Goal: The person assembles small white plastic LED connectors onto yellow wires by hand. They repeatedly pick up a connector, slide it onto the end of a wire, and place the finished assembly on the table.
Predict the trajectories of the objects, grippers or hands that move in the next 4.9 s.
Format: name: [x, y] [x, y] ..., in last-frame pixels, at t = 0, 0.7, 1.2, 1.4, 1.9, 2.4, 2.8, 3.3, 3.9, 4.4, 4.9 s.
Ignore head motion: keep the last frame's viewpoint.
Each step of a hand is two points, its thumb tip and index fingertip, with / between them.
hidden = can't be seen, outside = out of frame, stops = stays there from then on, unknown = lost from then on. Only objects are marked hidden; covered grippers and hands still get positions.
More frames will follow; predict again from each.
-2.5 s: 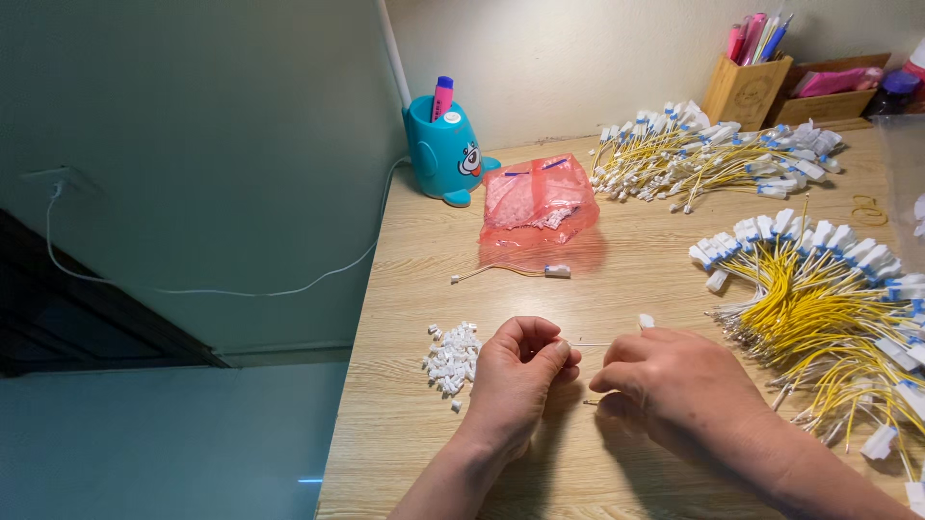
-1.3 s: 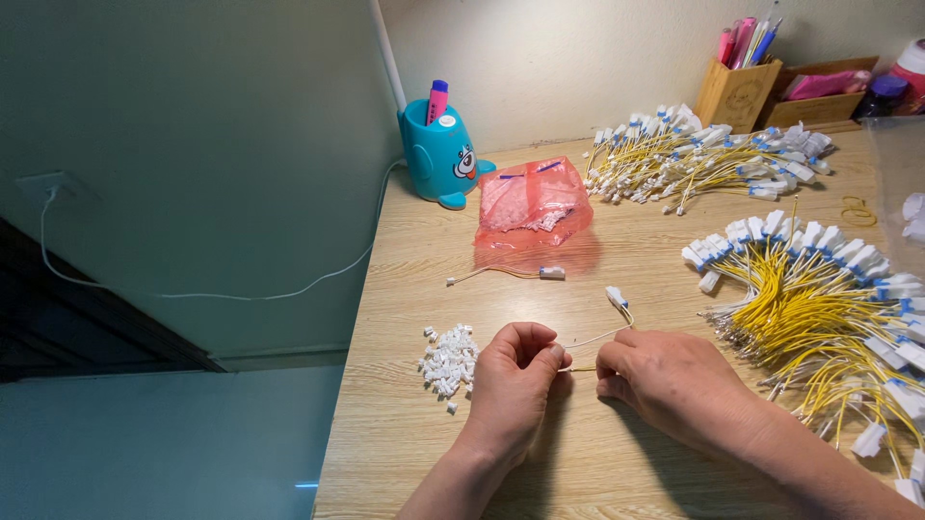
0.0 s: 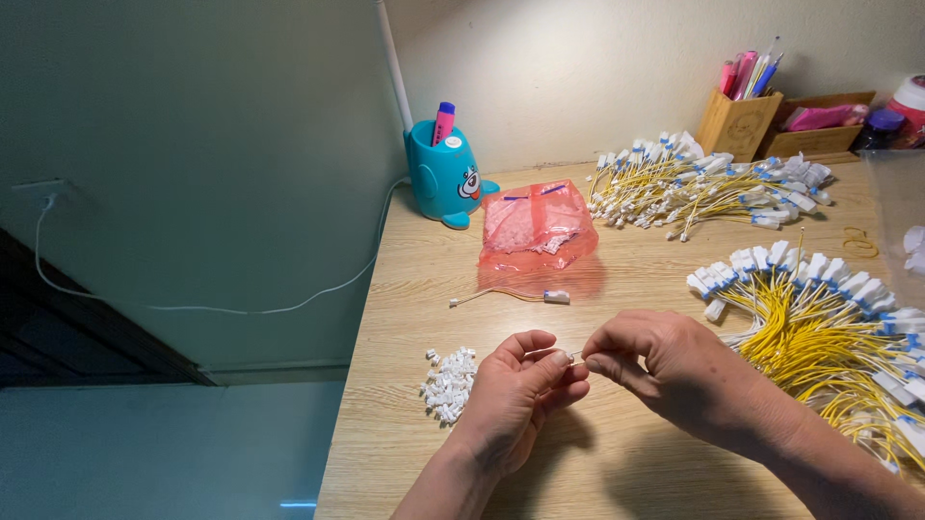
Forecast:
yellow and white wire with LED socket: [581, 357] [579, 327] [581, 331] [580, 333] [579, 333] [580, 334] [579, 338] [577, 348] [578, 319] stops
small white plastic connector: [568, 357] [565, 330] [567, 333] [566, 335] [565, 335] [566, 336] [569, 339] [547, 331] [520, 320] [498, 316] [504, 324]
left hand: [567, 357]/[551, 341] [562, 331]/[548, 316] [566, 335]/[549, 317] [565, 337]/[548, 319] [563, 338]/[547, 318] [563, 340]/[546, 318] [565, 340]/[546, 320] [569, 347]/[547, 324] [520, 320]/[516, 299] [493, 317]/[478, 296] [498, 322]/[472, 300]
right hand: [588, 367]/[593, 370] [595, 340]/[596, 340] [595, 341]/[601, 344] [594, 337]/[597, 341] [595, 336]/[597, 339] [592, 335]/[595, 343] [586, 326]/[595, 348] [578, 338]/[592, 355] [626, 340]/[583, 329] [643, 312]/[619, 306] [649, 308]/[631, 306]

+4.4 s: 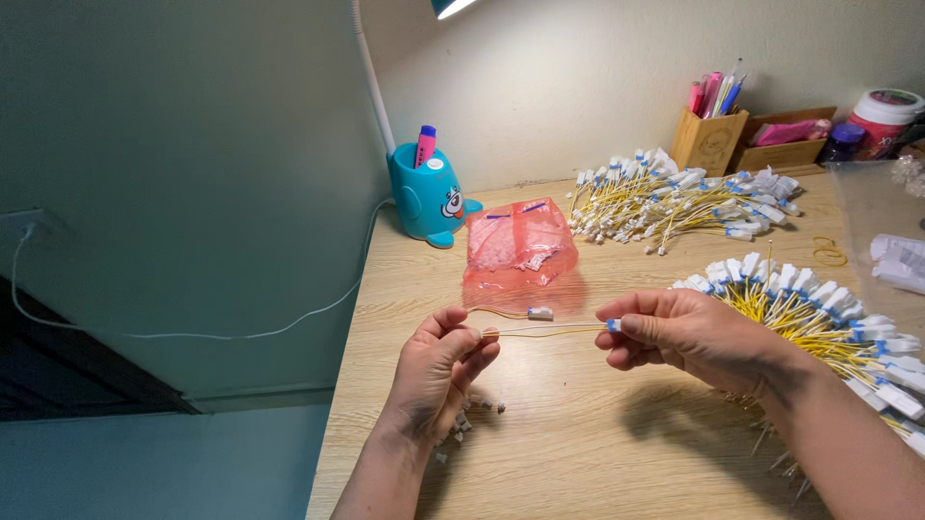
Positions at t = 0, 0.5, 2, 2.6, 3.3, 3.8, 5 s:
yellow and white wire with LED socket: [556, 329] [563, 333] [512, 339] stops
yellow and white wire with LED socket: hidden hidden hidden [669, 291] [738, 241] [693, 270] [583, 379]
small white plastic connector: [483, 334] [488, 341] [463, 302] stops
left hand: [478, 335]/[462, 314] [482, 340]/[457, 318] [418, 321]/[412, 305] [437, 320]/[438, 308] [451, 321]/[453, 312] [485, 317]/[495, 302] [579, 391]/[573, 379]
right hand: [624, 325]/[602, 319] [630, 321]/[613, 319] [568, 317]/[560, 309] [659, 305]/[669, 279] [744, 256]/[743, 254] [753, 233]/[751, 211] [618, 363]/[614, 345]

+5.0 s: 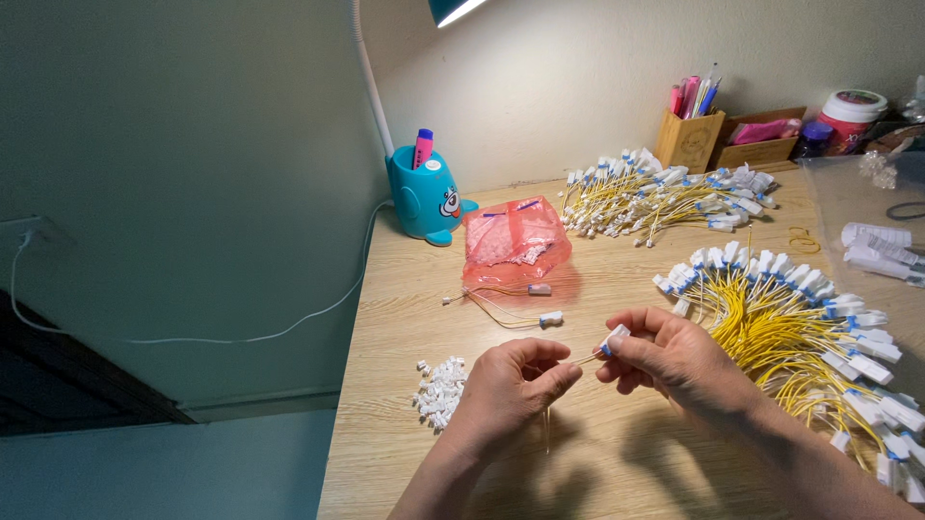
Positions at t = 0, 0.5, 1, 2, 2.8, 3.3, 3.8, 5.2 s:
yellow and white wire with LED socket: [581, 361] [592, 353] [589, 359] [549, 384] [557, 390] [560, 386] stops
left hand: [578, 370]/[571, 361] [549, 375]/[556, 371] [522, 367]/[528, 370] [539, 382]/[528, 361] [507, 391]/[512, 382] [523, 349]/[526, 339] [528, 353]/[534, 346] [532, 354]/[535, 359]
right hand: [613, 345]/[609, 329] [635, 328]/[639, 328] [636, 339]/[634, 341] [540, 375]/[534, 373] [549, 370]/[551, 376] [551, 366]/[552, 375] [551, 361]/[555, 378] [551, 359]/[561, 382]

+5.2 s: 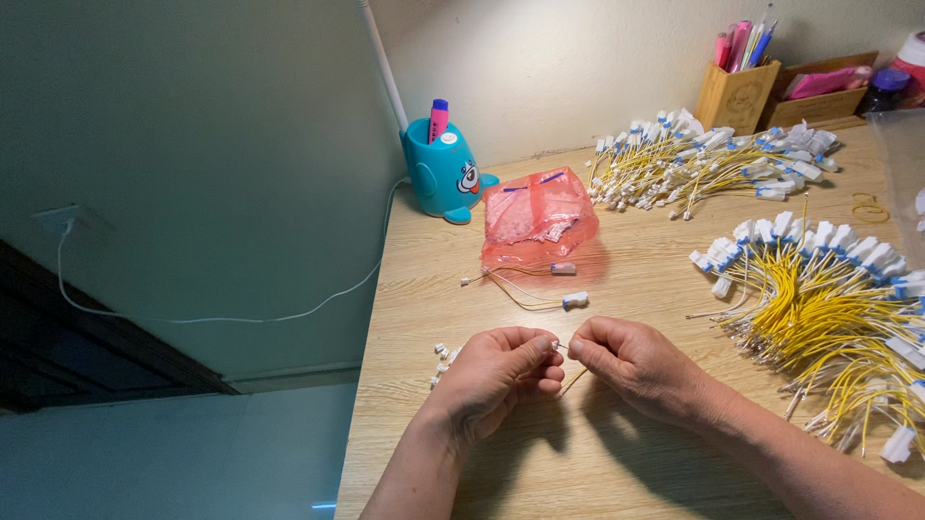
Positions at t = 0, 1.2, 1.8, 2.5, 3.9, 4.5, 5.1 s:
yellow and white wire with LED socket: [578, 367] [595, 360] [576, 359] [578, 356] [577, 343] stops
right hand: [574, 345]/[584, 369] [576, 381]/[573, 342] [594, 381]/[587, 369] [583, 371]/[593, 362] [590, 346]/[594, 350] [591, 346]/[594, 347] [582, 343]/[595, 347]

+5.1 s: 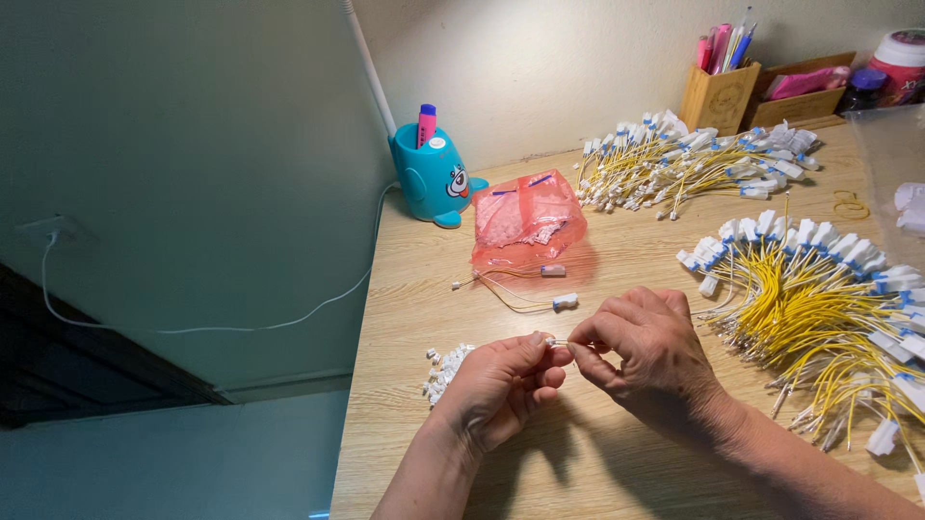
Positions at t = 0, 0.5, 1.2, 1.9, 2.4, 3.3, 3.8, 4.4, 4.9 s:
left hand: [548, 336]/[559, 347] [550, 336]/[559, 346] [553, 334]/[558, 347] [550, 336]/[538, 330] [555, 330]/[566, 345] stops
right hand: [570, 344]/[583, 347] [568, 343]/[583, 348] [564, 342]/[579, 349] [575, 343]/[581, 352] [583, 329]/[587, 344] [580, 333]/[589, 347] [580, 328]/[588, 347] [578, 340]/[585, 346] [583, 347]/[588, 346]

